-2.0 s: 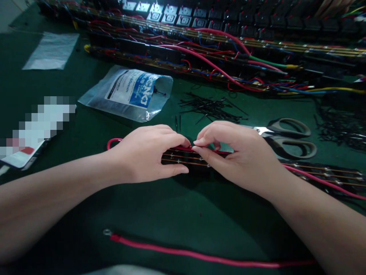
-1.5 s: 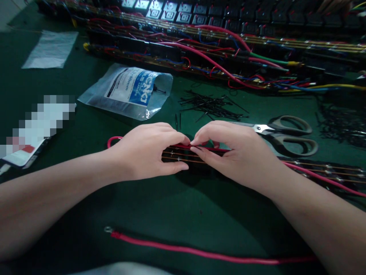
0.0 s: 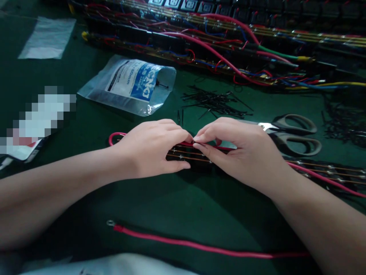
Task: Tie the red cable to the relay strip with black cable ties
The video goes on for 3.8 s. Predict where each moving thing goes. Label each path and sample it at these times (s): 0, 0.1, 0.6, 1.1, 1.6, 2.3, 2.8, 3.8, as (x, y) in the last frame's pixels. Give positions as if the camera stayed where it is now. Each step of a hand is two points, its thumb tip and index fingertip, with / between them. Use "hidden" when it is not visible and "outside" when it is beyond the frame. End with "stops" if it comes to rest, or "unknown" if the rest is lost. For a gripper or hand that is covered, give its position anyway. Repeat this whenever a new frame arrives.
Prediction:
black cable tie: (193, 142) (193, 142) (192, 142) hidden hidden (195, 135) stops
left hand: (186, 159)/(187, 145) (187, 159)/(187, 145) (187, 159)/(186, 145) (188, 155)/(196, 154) (191, 160)/(195, 158) (196, 126)/(195, 127) (198, 123)/(195, 126) (199, 128)/(199, 132)
right hand: (202, 142)/(198, 147) (202, 142)/(197, 148) (203, 143)/(201, 151) (202, 146)/(201, 156) (199, 145)/(199, 155) (204, 139)/(198, 141) (203, 142)/(197, 145) (204, 143)/(197, 146)

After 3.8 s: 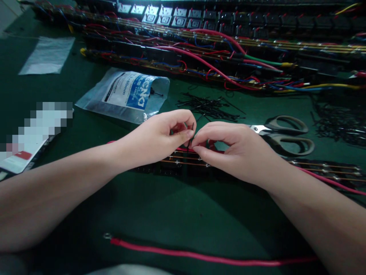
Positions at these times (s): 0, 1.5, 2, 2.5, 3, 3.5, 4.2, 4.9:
right hand: (199, 148)/(192, 151) (198, 146)/(191, 151) (199, 146)/(192, 149) (199, 145)/(192, 149) (207, 141)/(198, 152) (210, 139)/(205, 151) (212, 141)/(205, 151) (213, 142)/(212, 154)

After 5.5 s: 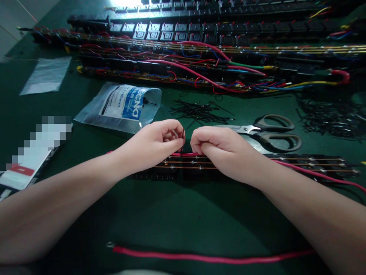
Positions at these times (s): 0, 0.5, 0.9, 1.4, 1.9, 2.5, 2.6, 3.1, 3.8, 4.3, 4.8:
right hand: (203, 146)/(201, 157) (203, 145)/(198, 154) (200, 147)/(193, 150) (200, 146)/(193, 150) (199, 147)/(193, 151) (200, 148)/(193, 152) (200, 147)/(193, 153) (196, 145)/(185, 153) (198, 147)/(184, 155) (198, 147)/(188, 156) (218, 122)/(208, 118)

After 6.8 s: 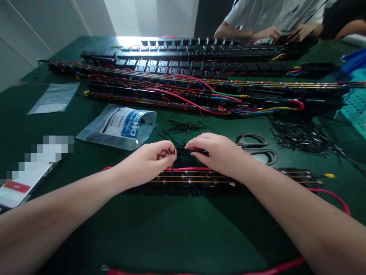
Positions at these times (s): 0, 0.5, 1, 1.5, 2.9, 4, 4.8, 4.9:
black cable tie: hidden hidden hidden hidden hidden (186, 143) (188, 135) (186, 137)
left hand: (178, 157)/(175, 162) (178, 157)/(175, 162) (178, 156)/(176, 161) (177, 157)/(177, 161) (170, 146)/(172, 141) (172, 147)/(175, 144) (176, 153)/(179, 152) (177, 158)/(180, 156)
right hand: (194, 151)/(185, 150) (193, 150)/(186, 151) (192, 149)/(188, 152) (192, 151)/(187, 153) (196, 146)/(193, 145) (196, 145)/(195, 147) (196, 135)/(197, 140) (196, 137)/(197, 141)

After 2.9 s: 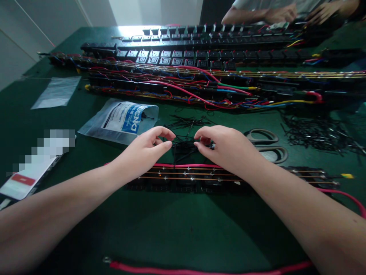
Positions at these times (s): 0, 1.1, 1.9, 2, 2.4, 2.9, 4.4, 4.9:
black cable tie: hidden (190, 139) (192, 131) (190, 132) (188, 138) (187, 140) stops
left hand: (173, 142)/(175, 137) (175, 143)/(178, 140) (178, 149)/(182, 149) (180, 155)/(183, 152) (175, 158)/(182, 154) (176, 158)/(180, 156) (177, 155)/(176, 158) (179, 155)/(176, 158)
right hand: (200, 142)/(196, 141) (200, 141)/(198, 143) (200, 131)/(201, 136) (200, 132)/(202, 137) (197, 138)/(200, 141) (197, 139)/(199, 142) stops

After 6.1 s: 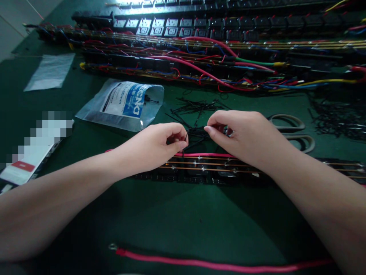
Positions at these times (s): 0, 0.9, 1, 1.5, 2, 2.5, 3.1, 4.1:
black cable tie: (184, 144) (184, 144) (184, 144) (183, 144) (184, 143) (184, 143) (185, 143) (184, 155)
left hand: (187, 142)/(185, 147) (187, 141)/(185, 145) (187, 141)/(186, 145) (187, 142)/(185, 145) (189, 141)/(188, 145) (188, 140)/(187, 146) (189, 141)/(188, 144) (195, 193)/(209, 182)

